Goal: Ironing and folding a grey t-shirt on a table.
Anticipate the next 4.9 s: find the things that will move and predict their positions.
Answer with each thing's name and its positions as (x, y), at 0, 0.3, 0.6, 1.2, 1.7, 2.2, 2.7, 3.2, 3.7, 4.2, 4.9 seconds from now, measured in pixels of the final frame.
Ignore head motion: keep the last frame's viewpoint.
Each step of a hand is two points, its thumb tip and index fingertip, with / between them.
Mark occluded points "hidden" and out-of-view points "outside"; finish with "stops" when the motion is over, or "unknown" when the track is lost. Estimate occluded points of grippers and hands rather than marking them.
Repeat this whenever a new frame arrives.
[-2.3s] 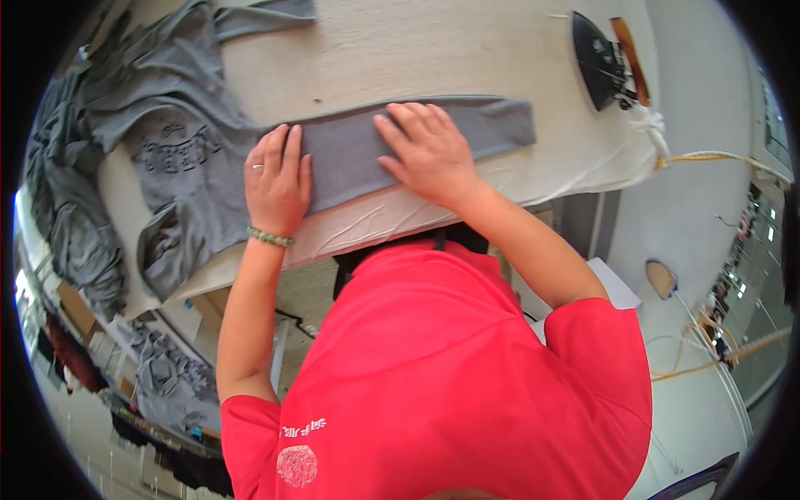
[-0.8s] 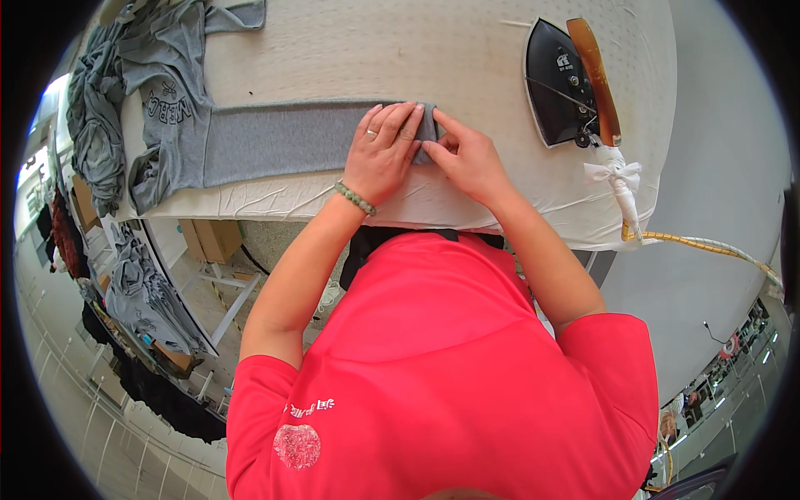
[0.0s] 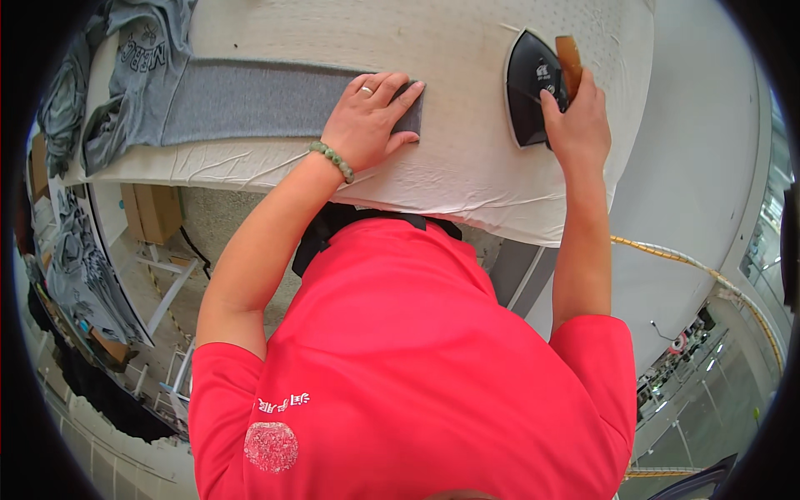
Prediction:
grey hooded long-sleeve shirt with MERCI print: (150, 35) (146, 60) (145, 67) (149, 72) (154, 37) (146, 41) (180, 30) (173, 23) (102, 51) (270, 89) (311, 93)
black steam iron with wooden handle: (540, 87) (495, 119) (464, 125) (388, 86) (281, 64) (196, 63) (176, 107) (487, 96) (505, 88) stops
left hand: (412, 136)/(421, 85) (413, 135)/(424, 84) (403, 135)/(421, 84) (289, 87)/(274, 60) (213, 76)/(215, 62) (171, 67)/(170, 54) (110, 156)/(119, 156) (88, 150)/(98, 136) unknown
right hand: (550, 88)/(581, 73) (508, 115)/(524, 90) (475, 133)/(482, 103) (393, 80)/(411, 70) (295, 60)/(313, 33) (220, 72)/(218, 57) (192, 132)/(197, 115) (505, 86)/(521, 83) (379, 128)/(371, 114) (536, 235)/(534, 232) (481, 56)/(510, 39)

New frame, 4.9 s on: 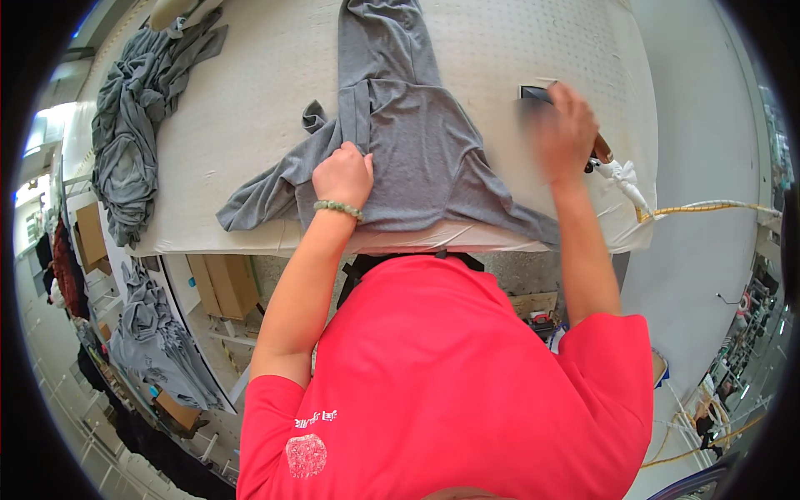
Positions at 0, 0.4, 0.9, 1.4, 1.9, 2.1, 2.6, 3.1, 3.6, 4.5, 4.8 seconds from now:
grey hooded long-sleeve shirt with MERCI print: (400, 162) (391, 156) (349, 199) (230, 99) (373, 180) (372, 184) (380, 187) (379, 185) (372, 183) (299, 36) (145, 50)
left hand: (371, 155)/(348, 160) (339, 148)/(329, 154) (257, 264)/(248, 255) unknown
right hand: (530, 109)/(547, 90) (485, 142)/(498, 142) (510, 188)/(514, 184) (674, 29)/(655, 19) (530, 200)/(537, 200) (506, 192)/(515, 196) (511, 179)/(509, 193) (499, 194)/(509, 199) (500, 167)/(503, 171) (728, 104)/(728, 87) (745, 273)/(757, 236)

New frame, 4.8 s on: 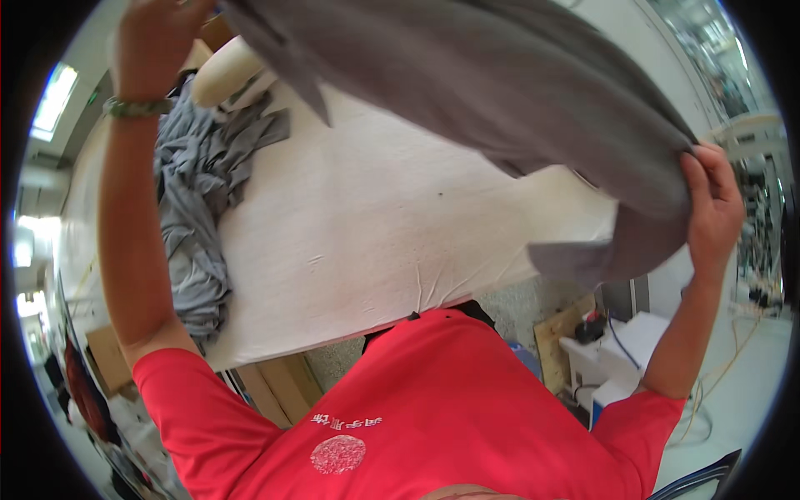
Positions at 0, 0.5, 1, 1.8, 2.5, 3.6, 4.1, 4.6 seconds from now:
grey hooded long-sleeve shirt with MERCI print: (488, 87) (486, 175) (581, 144) (437, 162) (424, 188) (449, 162) (460, 151) (456, 164)
right hand: (705, 161)/(704, 151) (647, 213)/(641, 217) (674, 216)/(677, 208) (397, 308)/(394, 301) (519, 207)/(528, 194) (526, 219)/(532, 212) (527, 220)/(534, 212) (528, 224)/(528, 218)

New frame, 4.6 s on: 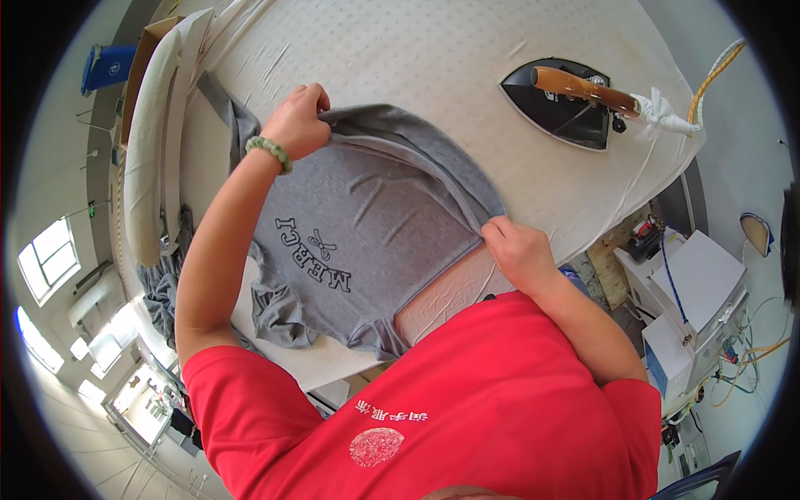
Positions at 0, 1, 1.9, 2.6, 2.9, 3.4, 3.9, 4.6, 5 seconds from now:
grey hooded long-sleeve shirt with MERCI print: (362, 219) (362, 232) (380, 195) (371, 209) (375, 201) (370, 234) (371, 257) (378, 206) (377, 233)
left hand: (323, 120)/(322, 110) (248, 73)/(250, 72) (343, 66)/(344, 57) (372, 83)/(368, 75) (349, 67)/(344, 59) (220, 110)/(224, 97) (171, 157)/(178, 133) (326, 54)/(329, 51) (236, 140)/(243, 127)
right hand: (496, 241)/(492, 238) (477, 266)/(483, 261) (404, 90)/(418, 80) (378, 67)/(393, 70) (433, 159)/(452, 146) (504, 268)/(503, 261) (497, 282)/(506, 272) (518, 258)/(535, 257) (515, 261)/(532, 256)

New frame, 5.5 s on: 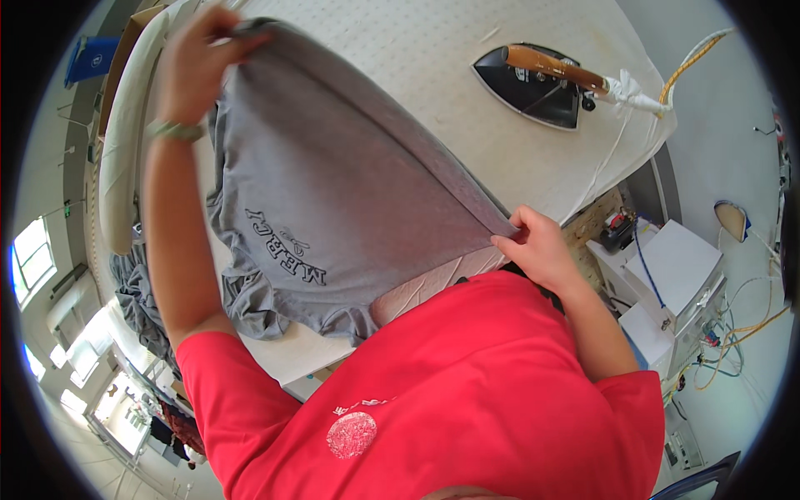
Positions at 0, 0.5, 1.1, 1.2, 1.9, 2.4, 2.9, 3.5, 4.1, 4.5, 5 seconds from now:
grey hooded long-sleeve shirt with MERCI print: (338, 194) (365, 182) (340, 185) (335, 185) (347, 180) (344, 180) (347, 183) (352, 189) (350, 188) (355, 182) (354, 188)
left hand: (258, 35)/(242, 35) (356, 45)/(342, 38) (237, 163)/(231, 169) (236, 158)/(229, 161) (374, 77)/(359, 48) (394, 69)/(363, 41) (424, 106)/(389, 76) (481, 178)/(450, 148) (367, 63)/(344, 45) (373, 66)/(344, 49) (448, 148)/(420, 118)
right hand: (497, 241)/(515, 235) (484, 190)/(496, 173) (348, 91)/(345, 52) (346, 93)/(344, 52) (373, 44)/(377, 39) (432, 134)/(441, 136) (486, 187)/(486, 178) (337, 74)/(327, 34) (340, 35)/(352, 44) (453, 184)/(454, 174) (473, 197)/(474, 187)

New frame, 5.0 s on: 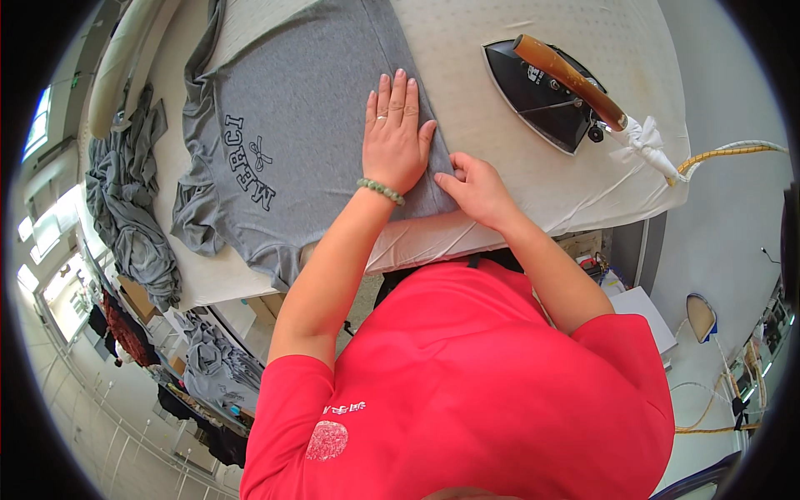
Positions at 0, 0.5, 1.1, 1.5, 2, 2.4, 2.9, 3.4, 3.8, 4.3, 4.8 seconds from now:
grey hooded long-sleeve shirt with MERCI print: (319, 131) (311, 141) (310, 133) (316, 125) (319, 125) (320, 126) (315, 126) (316, 137) (316, 151) stops
left hand: (430, 122)/(412, 82) (445, 163)/(430, 125) (372, 50)/(372, 21) (382, 29)/outside (388, 40)/outside (387, 41)/outside (388, 48)/outside (459, 190)/(444, 146) (385, 230)/(379, 204) (317, 247)/(313, 232) (433, 160)/(416, 125)
right hand: (437, 181)/(443, 171) (400, 130)/(389, 92) (401, 69)/(395, 45) (390, 15)/outside outside outside/(384, 3) (437, 189)/(449, 162) (390, 134)/(394, 84) (387, 148)/(397, 93) (429, 168)/(425, 132) (447, 166)/(454, 154)

